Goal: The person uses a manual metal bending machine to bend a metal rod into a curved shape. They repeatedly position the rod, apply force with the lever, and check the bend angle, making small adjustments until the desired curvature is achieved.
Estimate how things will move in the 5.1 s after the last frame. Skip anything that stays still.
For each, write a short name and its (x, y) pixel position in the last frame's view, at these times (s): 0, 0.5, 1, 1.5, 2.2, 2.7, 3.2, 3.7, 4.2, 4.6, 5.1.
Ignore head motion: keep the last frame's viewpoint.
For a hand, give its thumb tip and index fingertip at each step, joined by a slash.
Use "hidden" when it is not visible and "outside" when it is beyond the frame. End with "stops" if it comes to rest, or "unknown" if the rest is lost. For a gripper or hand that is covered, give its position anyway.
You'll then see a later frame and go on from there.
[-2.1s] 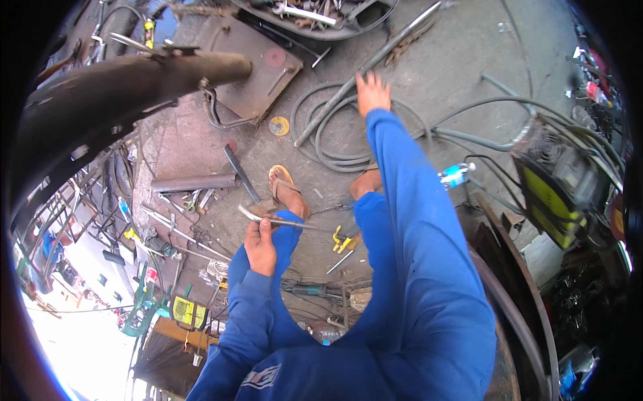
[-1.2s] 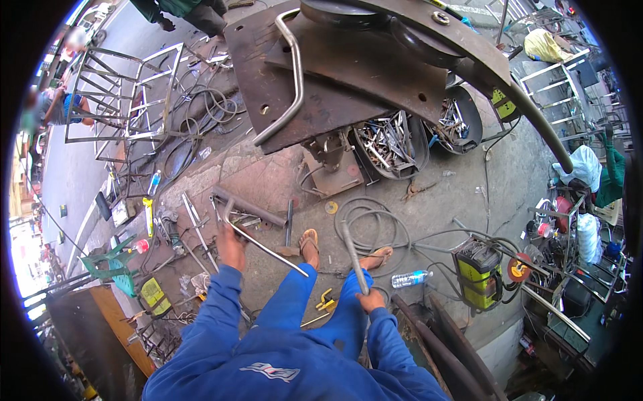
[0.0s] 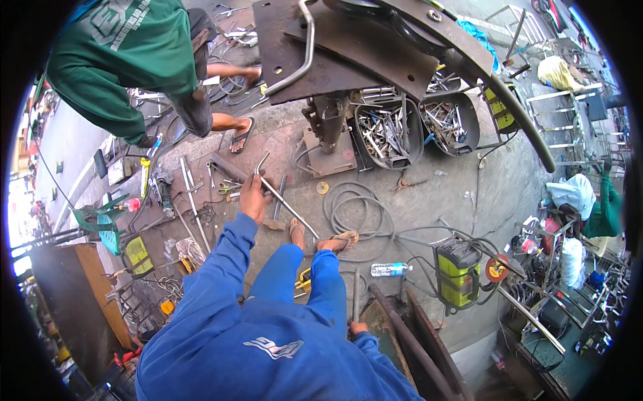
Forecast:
straight gray steel pipe: (356, 299) (363, 277) (372, 235) (351, 250) (344, 230) (346, 238) (343, 240) (349, 233) (334, 192) stops
steel rod with hooked end: (282, 200) (263, 223) (257, 131) (289, 96) (320, 141) (313, 143) (309, 146) (308, 145) hidden hidden hidden
left hand: (256, 177)/(263, 175) (229, 197)/(236, 195) (223, 107)/(230, 108) (266, 91)/(261, 80) (296, 104)/(299, 102) (291, 117)/(295, 113) (290, 119)/(292, 115) (291, 125)/(294, 116) (297, 123)/(301, 115) (300, 123)/(303, 119) (306, 121)/(305, 118)
right hand: (348, 321)/(349, 328) (355, 301)/(360, 301) (358, 284)/(367, 285) (337, 297)/(345, 302) (346, 281)/(357, 286) (345, 289)/(355, 294) (354, 292)/(364, 295) (368, 278)/(378, 282) (348, 239)/(358, 243) stops

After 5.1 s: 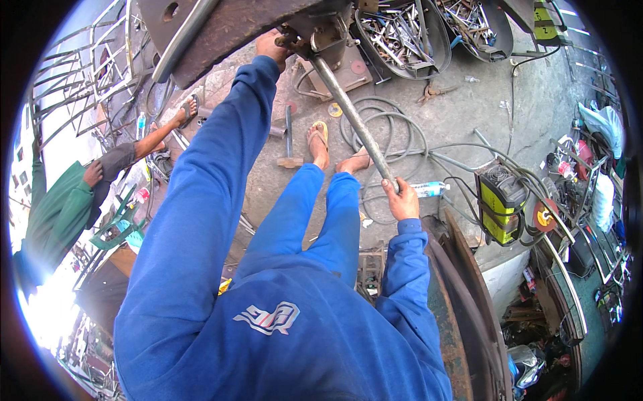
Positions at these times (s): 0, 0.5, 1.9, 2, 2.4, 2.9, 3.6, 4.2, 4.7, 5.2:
shiny steel rod with several bends: (191, 25) (191, 25) (191, 25) (191, 25) (191, 25) (191, 25) (191, 25) (191, 25) (191, 25) outside
left hand: (292, 45)/(290, 41) (160, 52)/(170, 49) (288, 37)/(292, 39) (289, 35)/(293, 37) (286, 37)/(289, 38) (285, 36)/(287, 38) (290, 40)/(292, 40) (286, 36)/(287, 36) (105, 51)/(115, 46) outside

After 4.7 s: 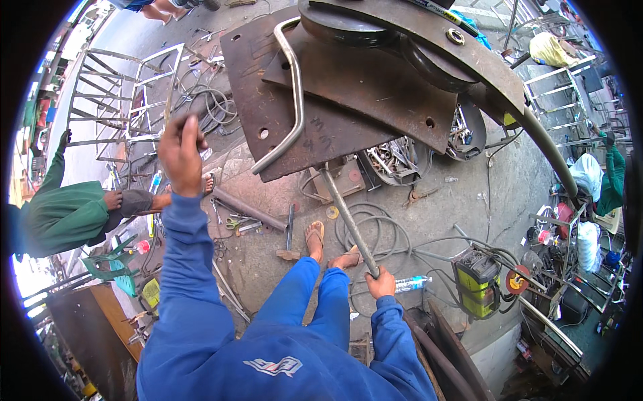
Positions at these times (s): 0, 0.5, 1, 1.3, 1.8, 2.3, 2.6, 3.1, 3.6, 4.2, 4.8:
shiny steel rod with several bends: (297, 90) (296, 78) (258, 216) (303, 209) (314, 209) (314, 210) (313, 210) (315, 210) (323, 209) (313, 178) (306, 154)
left hand: (192, 118)/(198, 118) (302, 95)/(293, 90) (270, 267)/(272, 245) (309, 243)/(302, 239) (323, 237)/(311, 231) (325, 239)/(314, 233) (324, 239)/(312, 233) (324, 239)/(313, 234) (326, 238)/(313, 231) (301, 128)/(303, 125) (297, 125)/(300, 123)

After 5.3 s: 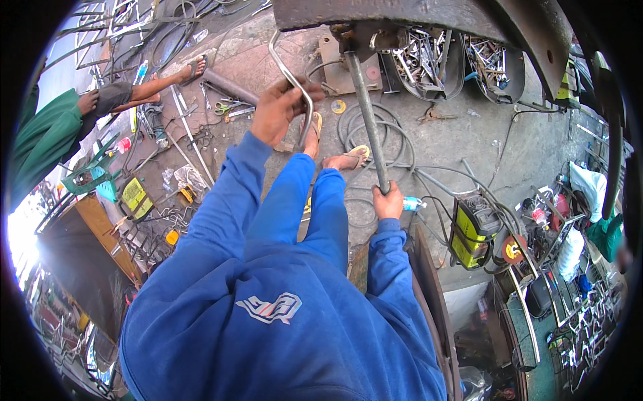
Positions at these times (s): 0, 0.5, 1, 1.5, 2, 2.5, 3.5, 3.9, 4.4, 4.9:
shiny steel rod with several bends: (302, 92) (323, 110) (323, 104) (326, 105) (323, 107) stops
left hand: (298, 88)/(305, 81) (331, 125)/(330, 119) (329, 129)/(325, 121) (330, 129)/(319, 121) (322, 133)/(312, 124) (319, 133)/(307, 120) (317, 134)/(309, 123) (319, 136)/(310, 124) (318, 137)/(309, 126) (315, 140)/(305, 125)

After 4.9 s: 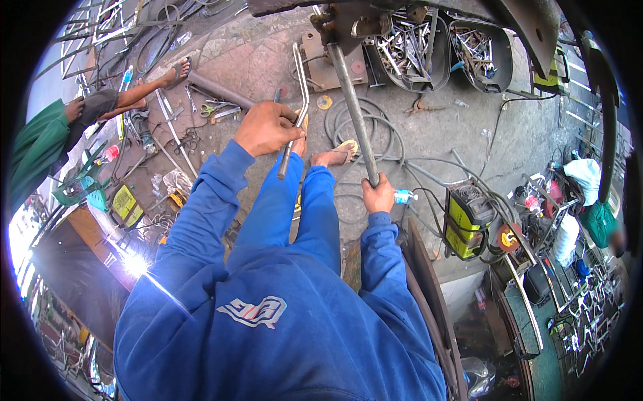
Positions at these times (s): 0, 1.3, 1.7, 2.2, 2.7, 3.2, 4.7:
left hand: (301, 135)/(289, 121) (309, 119)/(310, 112) (312, 116)/(312, 112) (311, 118)/(305, 114) (310, 115)/(312, 114) (311, 113)/(313, 111) (311, 111)/(312, 108)

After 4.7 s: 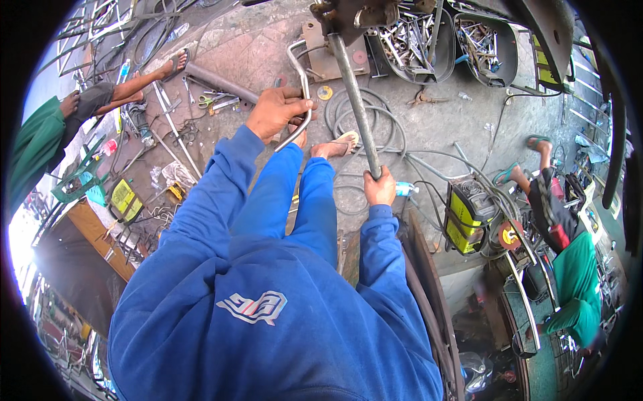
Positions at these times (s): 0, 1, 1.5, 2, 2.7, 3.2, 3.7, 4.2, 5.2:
shiny steel rod with several bends: (305, 86) (300, 79) (300, 77) (287, 24) hidden hidden (296, 93) (305, 100) (298, 89)
left hand: (310, 103)/(311, 100) (305, 93)/(305, 88) (305, 94)/(301, 87) (294, 18)/(300, 21) outside outside (304, 118)/(309, 103) (314, 135)/(315, 115) (311, 128)/(313, 106)

